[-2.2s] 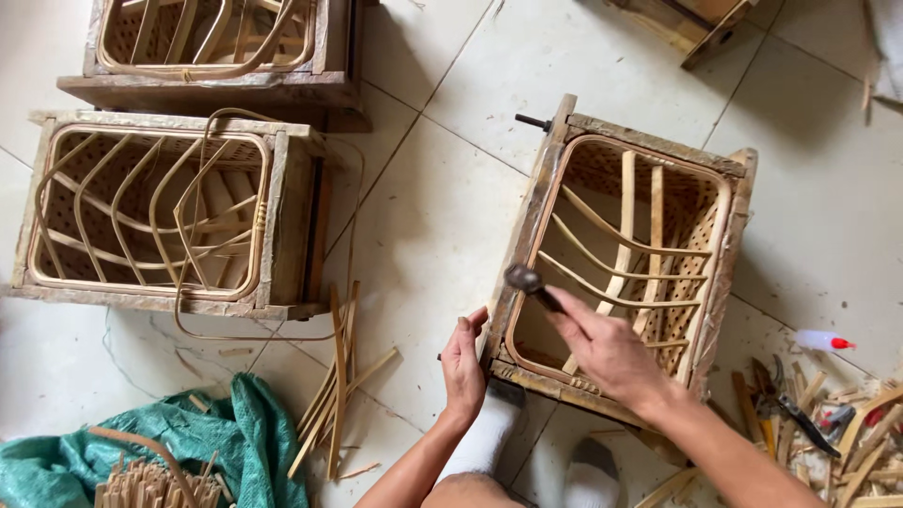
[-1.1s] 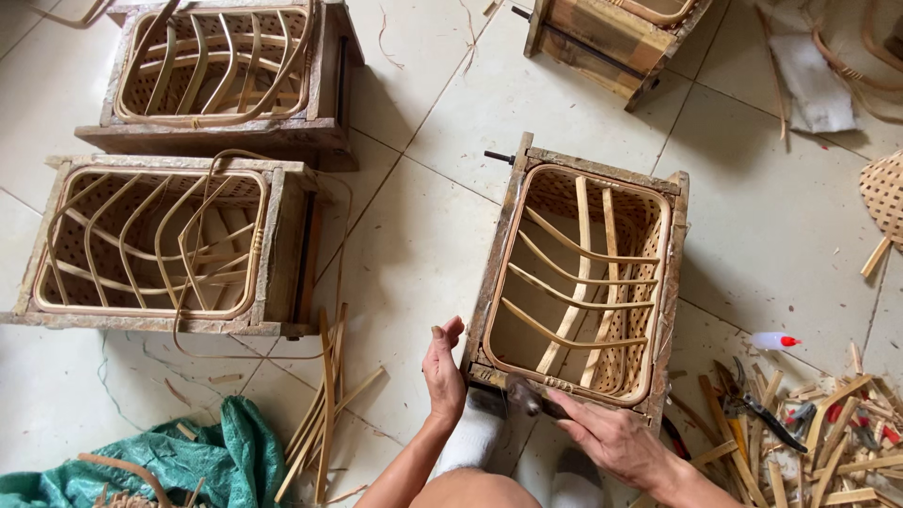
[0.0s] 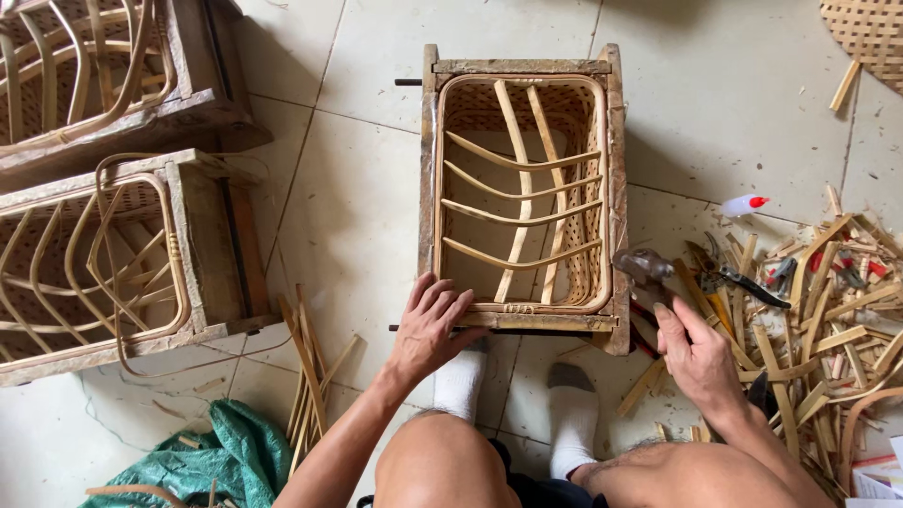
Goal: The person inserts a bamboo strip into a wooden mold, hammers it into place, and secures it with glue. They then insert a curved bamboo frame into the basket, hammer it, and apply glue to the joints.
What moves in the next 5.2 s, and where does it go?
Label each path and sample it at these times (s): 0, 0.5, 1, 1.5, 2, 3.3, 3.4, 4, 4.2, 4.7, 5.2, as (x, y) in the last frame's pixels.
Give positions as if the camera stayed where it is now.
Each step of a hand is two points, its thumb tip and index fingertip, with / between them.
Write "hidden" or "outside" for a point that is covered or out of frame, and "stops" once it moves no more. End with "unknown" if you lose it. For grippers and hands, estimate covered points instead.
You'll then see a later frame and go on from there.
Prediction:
hammer: (691, 332) (655, 378) (657, 369) (636, 358) (672, 320) (677, 231) (668, 197) (578, 121) (515, 130) (571, 337) (643, 414)
left hand: (483, 331)/(470, 293) (482, 331)/(470, 297) (483, 332)/(471, 297) (484, 330)/(471, 296) (462, 306)/(434, 270) (437, 288)/(413, 262) (431, 285)/(411, 260) (430, 285)/(421, 262) (412, 284)/(425, 286) (400, 298)/(390, 272) (497, 331)/(486, 299)
right hand: (662, 323)/(659, 305) (644, 379)/(648, 353) (644, 372)/(648, 344) (625, 362)/(625, 332) (654, 290)/(654, 268) (653, 176)/(640, 188) (647, 142)/(637, 157) (528, 67)/(534, 91) (467, 93)/(473, 113) (543, 339)/(533, 299) (666, 431)/(680, 414)

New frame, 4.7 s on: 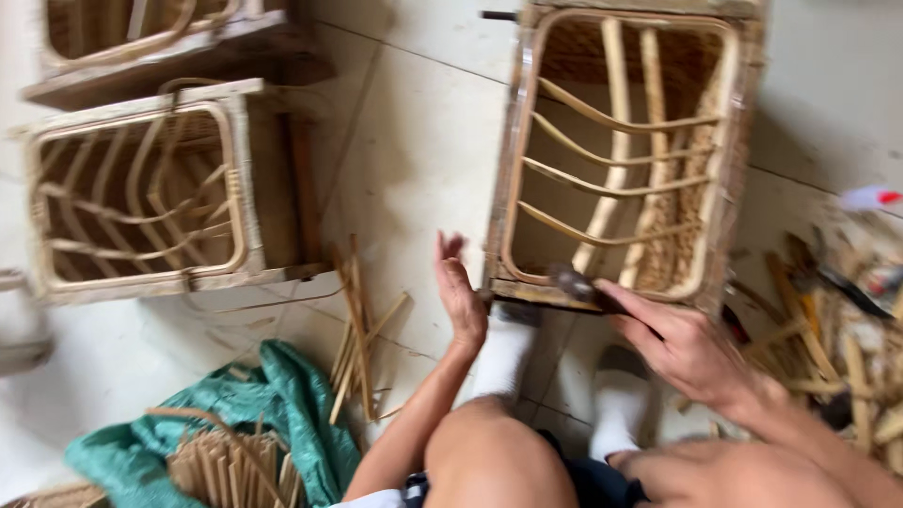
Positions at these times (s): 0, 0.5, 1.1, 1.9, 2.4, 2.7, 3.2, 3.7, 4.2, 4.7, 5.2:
hammer: (649, 327) (684, 403) stops
red-handled pliers: (734, 325) (734, 325) (734, 325) (815, 314) (878, 306) (718, 227) (661, 138) (634, 105) (635, 106) (637, 111) (702, 115)
left hand: (460, 262)/(446, 231) (561, 309)/(554, 273) (561, 321)/(560, 289) (547, 254)/(545, 242) (619, 234)/(628, 223) (716, 183)/(720, 164) (537, 75)/(505, 36) (544, 51)/(552, 22) (563, 66)/(554, 30) (558, 65)/(553, 19) (548, 66)/(589, 41)
right hand: (623, 328)/(614, 282) (714, 425)/(730, 409) (726, 398)/(735, 385) (670, 335)/(675, 321) (827, 318)/(811, 320) (715, 261)/(694, 258) (654, 170)/(632, 170) (633, 118)/(620, 137) (628, 118)/(620, 134) (644, 126)/(629, 143) (695, 132)/(672, 144)

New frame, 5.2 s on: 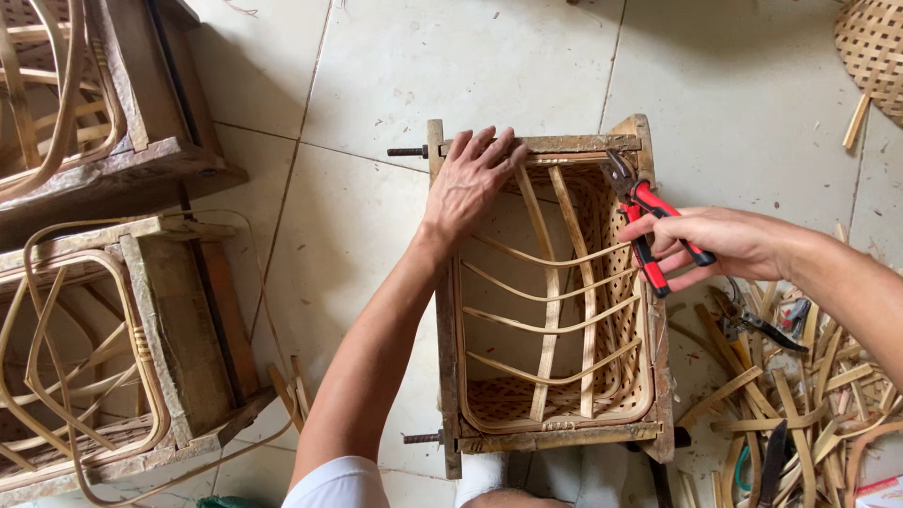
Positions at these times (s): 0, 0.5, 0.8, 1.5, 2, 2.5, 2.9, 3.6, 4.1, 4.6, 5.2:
red-handled pliers: (648, 219) (633, 213) (630, 216) (723, 175) (669, 224) stops
long bamboo strip: (553, 286) (553, 286) (553, 286) (553, 286) (553, 286) (565, 288) (572, 298) (583, 273) stops
long bamboo strip: (588, 286) (588, 286) (588, 286) (588, 286) (588, 286) (588, 286) (588, 286) (616, 289) (623, 270) stops
left hand: (491, 167)/(527, 142) (491, 166)/(521, 142) (481, 159)/(515, 130) (485, 164)/(515, 131) (495, 166)/(526, 138) (499, 168)/(522, 142) (498, 167)/(520, 141) (465, 259)/(448, 229) (460, 337)/(440, 299) (457, 339)/(444, 315) (463, 345)/(449, 323)
right hand: (645, 240)/(623, 240) (640, 224)/(624, 232) (640, 229)/(621, 238) (698, 197)/(693, 216) (674, 164)/(680, 175) (517, 168)/(512, 188) (527, 181)/(520, 185) (556, 166)/(560, 187) (640, 228)/(643, 199) (699, 347)/(703, 325) (638, 240)/(665, 220)

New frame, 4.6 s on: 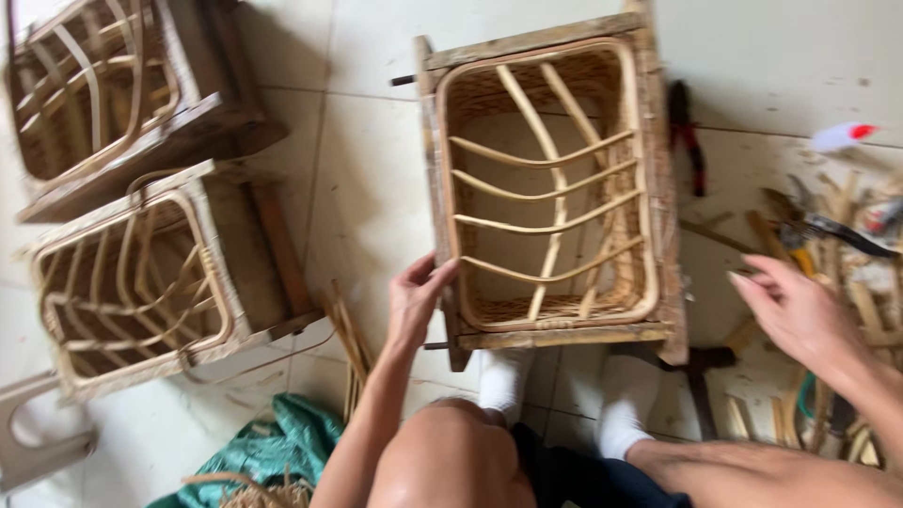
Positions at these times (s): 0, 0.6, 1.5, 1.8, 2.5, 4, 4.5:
red-handled pliers: (687, 138) (696, 137) (520, 264) (507, 255) (519, 237) (787, 295) (773, 288)
left hand: (454, 266)/(450, 248) (459, 271)/(455, 256) (475, 271)/(457, 242) (475, 270)/(461, 244) (473, 259)/(459, 238) (495, 343)/(522, 314) (496, 342)/(525, 314)
right hand: (745, 283)/(756, 260) (681, 172)/(718, 146) (583, 294)/(588, 288) (569, 281)/(584, 272) (588, 265)/(580, 242) (791, 335)/(759, 307) (781, 321)/(767, 316)

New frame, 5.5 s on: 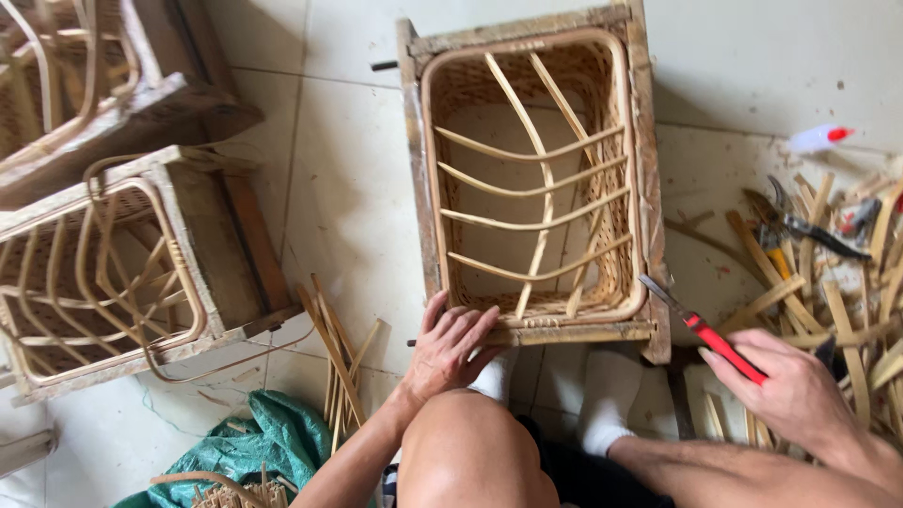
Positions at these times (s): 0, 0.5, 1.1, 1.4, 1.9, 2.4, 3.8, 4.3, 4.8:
red-handled pliers: (701, 329) (758, 278) (692, 275) (678, 285) (665, 280) (674, 284) stops
glue bottle with red cap: (818, 138) (818, 138) (818, 138) (818, 138) (818, 138) (818, 138) (818, 138) (818, 138) (811, 112)
wooden mold with woven basket: (533, 181) (533, 181) (533, 181) (533, 181) (533, 181) (517, 203) (509, 214) (527, 199) (528, 203)
left hand: (501, 347)/(496, 306) (391, 149)/(382, 135) (409, 99)/(397, 101) (414, 102)/(390, 105) (425, 109)/(384, 102) (421, 110)/(384, 106) (419, 96)/(401, 92) (424, 123)/(407, 124) (410, 93)/(405, 104)
right hand: (715, 367)/(711, 346) (751, 303)/(750, 296) (699, 299)/(706, 295) (686, 307)/(686, 282) (691, 310)/(677, 265) (642, 313)/(649, 270) (613, 359)/(631, 316) (783, 153)/(836, 137) (770, 128)/(806, 95)

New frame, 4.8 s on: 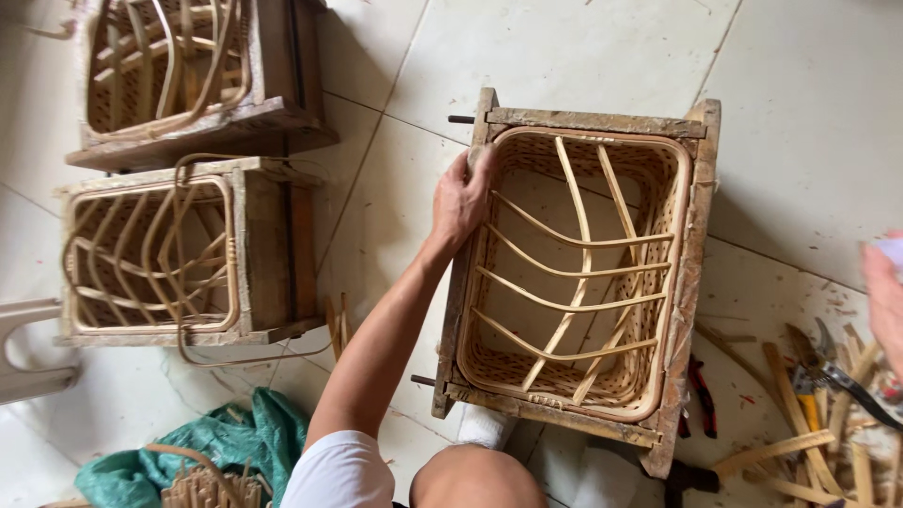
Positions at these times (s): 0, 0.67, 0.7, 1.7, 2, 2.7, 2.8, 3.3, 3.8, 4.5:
glue bottle with red cap: (889, 254) (636, 151) (632, 150) (611, 130) (618, 131) (653, 136) (659, 137) (690, 139) (724, 142) (739, 143)
left hand: (489, 152)/(482, 156) (465, 151)/(484, 175) (465, 151)/(484, 175) (466, 150)/(488, 176) (467, 152)/(488, 176) (470, 153)/(489, 178) (469, 154)/(487, 177) (468, 152)/(484, 178) (467, 153)/(482, 170) (464, 151)/(477, 169)
right hand: (838, 263)/(885, 240) (622, 168)/(633, 146) (619, 168)/(628, 142) (603, 135)/(615, 123) (614, 131)/(629, 123) (652, 142)/(662, 128) (667, 135)/(672, 125) (686, 141)/(699, 130) (719, 146)/(734, 129) (740, 149)/(752, 133)

